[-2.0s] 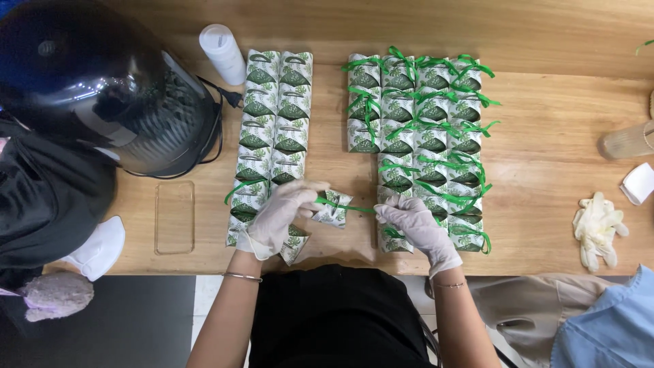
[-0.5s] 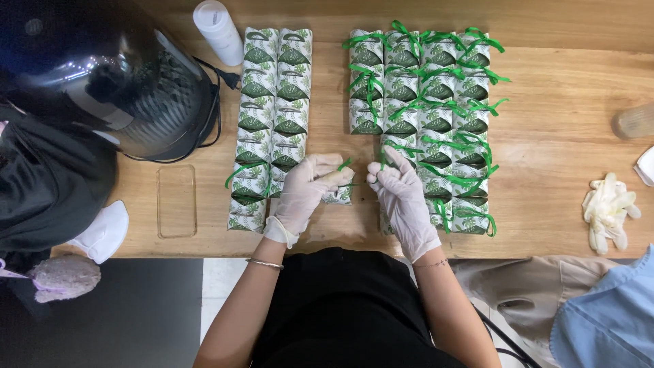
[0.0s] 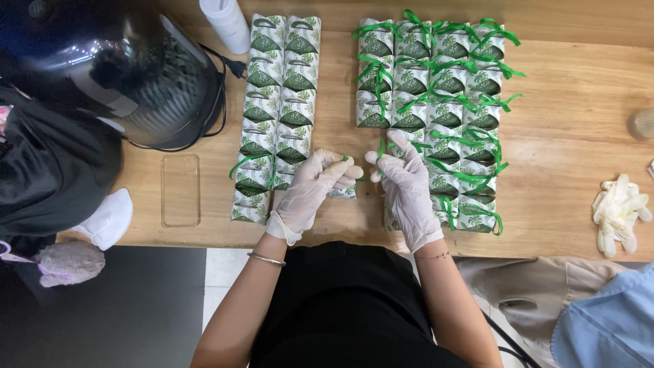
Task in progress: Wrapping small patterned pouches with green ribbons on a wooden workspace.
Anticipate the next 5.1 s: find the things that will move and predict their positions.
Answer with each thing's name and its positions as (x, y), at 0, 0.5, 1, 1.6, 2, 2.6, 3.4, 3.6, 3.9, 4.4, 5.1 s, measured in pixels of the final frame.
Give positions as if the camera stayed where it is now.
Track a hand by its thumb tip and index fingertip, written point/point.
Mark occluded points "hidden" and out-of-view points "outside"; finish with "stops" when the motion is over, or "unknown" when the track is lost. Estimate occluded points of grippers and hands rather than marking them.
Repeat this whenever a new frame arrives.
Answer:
green ribbon: (356, 178) (374, 155) (360, 162) (339, 163) (337, 168) (350, 162) (357, 157) (349, 155) (341, 176) (336, 189) (342, 175)
left hand: (344, 164)/(346, 165) (358, 184)/(355, 183) (361, 175)/(362, 176) (337, 166)/(339, 167) (326, 163)/(330, 159) (349, 160)/(345, 137) (343, 175)/(339, 168) (342, 176)/(333, 175) (340, 180)/(332, 182) (340, 181)/(332, 178) (335, 175)/(326, 178)
right hand: (384, 160)/(390, 135) (376, 162)/(385, 134) (405, 133)/(418, 115) (347, 172)/(342, 168) (357, 162)/(351, 164) (342, 172)/(338, 171) (347, 169)/(346, 179) (346, 172)/(351, 168) (350, 183)/(361, 151) (348, 183)/(346, 176) (365, 176)/(366, 172)

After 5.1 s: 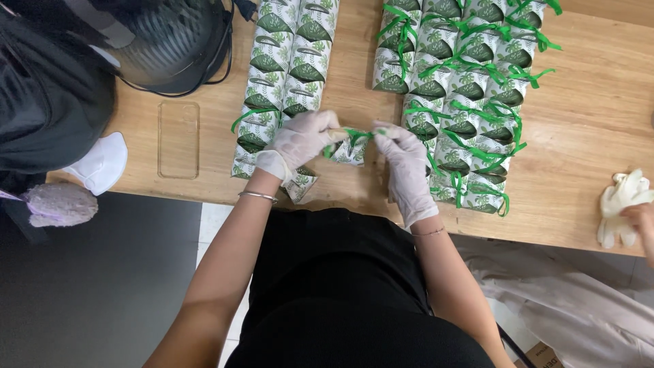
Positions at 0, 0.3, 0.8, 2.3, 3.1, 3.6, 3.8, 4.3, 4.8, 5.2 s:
green ribbon: (354, 135) (351, 141) (352, 147) (362, 139) (367, 133) (367, 137) (368, 139) (361, 140) stops
left hand: (347, 135)/(336, 137) (313, 135)/(304, 141) (303, 143)/(292, 147) (353, 139)/(362, 137) (354, 130)/(363, 126) (362, 143)/(347, 133) (364, 148)/(357, 126) (362, 151)/(364, 134) (360, 151)/(357, 142) (359, 146)/(358, 145)
right hand: (378, 138)/(380, 134) (413, 145)/(409, 150) (419, 145)/(416, 148) (375, 147)/(369, 143) (383, 133)/(378, 131) (374, 140)/(383, 137) (374, 140)/(382, 135) (370, 143)/(371, 137) (366, 146)/(372, 141) (363, 151)/(368, 140)

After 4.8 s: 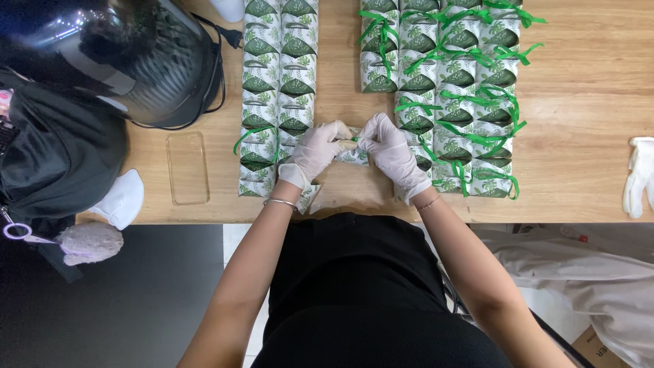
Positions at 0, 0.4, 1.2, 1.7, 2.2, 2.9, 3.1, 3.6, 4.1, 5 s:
green leaf-patterned pouch: (354, 150) (354, 152) (356, 154) (356, 146) (355, 147) (357, 147) (358, 147) (357, 145) (356, 145) (368, 111)
green ribbon: (356, 138) (354, 141) (358, 144) (361, 143) (357, 147) (361, 145) (364, 142) (360, 141) (360, 141) (369, 109)
left hand: (355, 148)/(351, 138) (354, 142)/(352, 141) (357, 141)/(352, 139) (356, 138)/(358, 136) (355, 141)/(361, 140) (361, 141)/(365, 136) (364, 142)/(365, 140) (348, 138)/(348, 144) (346, 136)/(345, 143) (334, 181)/(331, 172)
right hand: (360, 142)/(365, 136) (357, 147)/(361, 135) (365, 144)/(367, 137) (372, 147)/(373, 145) (364, 150)/(370, 147) (367, 146)/(368, 147) (371, 147)/(372, 147) (382, 144)/(384, 147) (384, 143)/(389, 145) (381, 109)/(382, 101)

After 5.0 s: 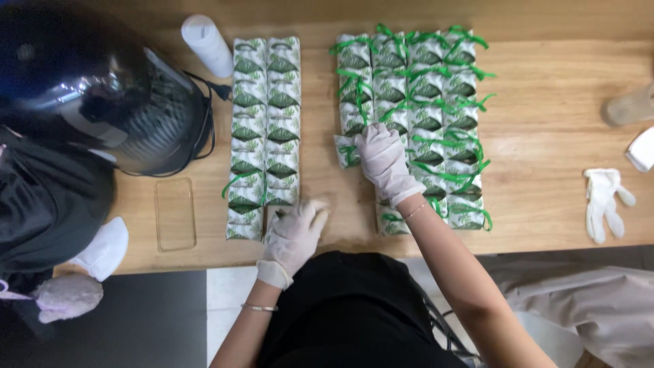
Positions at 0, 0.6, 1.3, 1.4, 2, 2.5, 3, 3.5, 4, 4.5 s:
green ribbon: hidden hidden hidden hidden hidden (413, 142) (325, 166) (350, 193) (347, 195) (374, 197)
left hand: (322, 214)/(320, 207) (285, 190)/(274, 154) unknown
right hand: (362, 149)/(362, 141) (354, 127)/(357, 106) unknown

